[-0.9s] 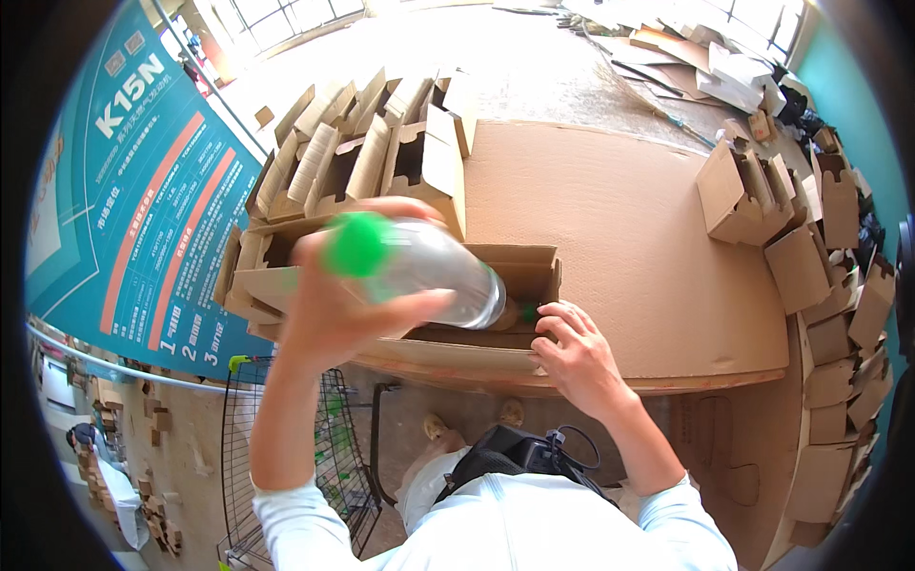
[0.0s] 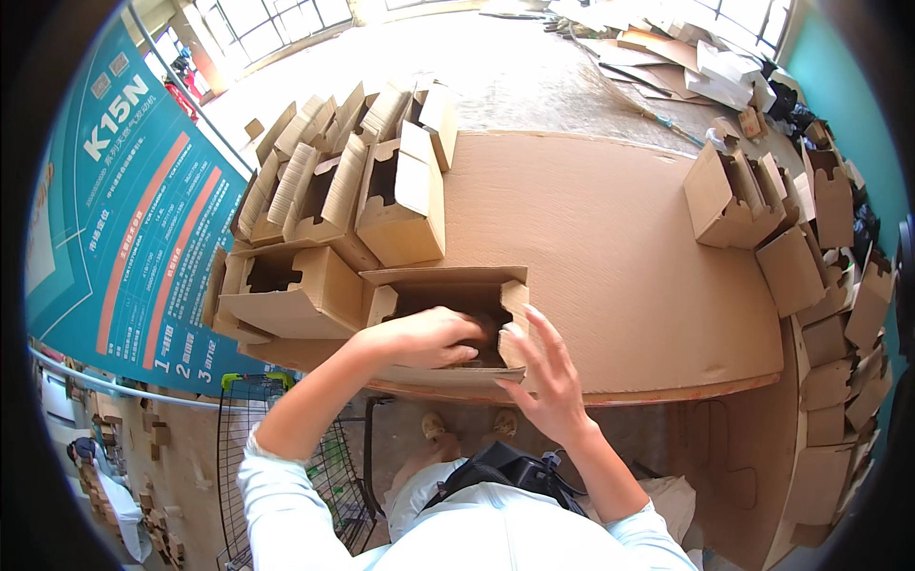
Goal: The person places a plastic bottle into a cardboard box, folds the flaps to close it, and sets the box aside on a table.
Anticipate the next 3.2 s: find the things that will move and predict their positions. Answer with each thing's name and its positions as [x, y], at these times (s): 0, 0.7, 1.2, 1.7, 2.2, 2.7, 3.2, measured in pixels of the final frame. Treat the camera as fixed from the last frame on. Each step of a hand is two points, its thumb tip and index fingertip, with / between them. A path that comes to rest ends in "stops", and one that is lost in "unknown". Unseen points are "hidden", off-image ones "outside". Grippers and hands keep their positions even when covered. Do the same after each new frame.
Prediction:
brown cardboard box: [446, 325] [447, 336] [454, 333] [432, 313] [389, 300] [394, 295] [366, 307]
left hand: [470, 356]/[479, 339] [403, 339]/[362, 264] [402, 377]/[430, 294] [407, 381]/[402, 298] [402, 367]/[360, 313] [401, 356]/[365, 277] [401, 362]/[353, 318]
right hand: [503, 376]/[510, 333] [483, 324]/[493, 271] [496, 382]/[480, 306] [490, 344]/[470, 284] [454, 301]/[409, 258] [449, 300]/[405, 264] [420, 281]/[377, 258]

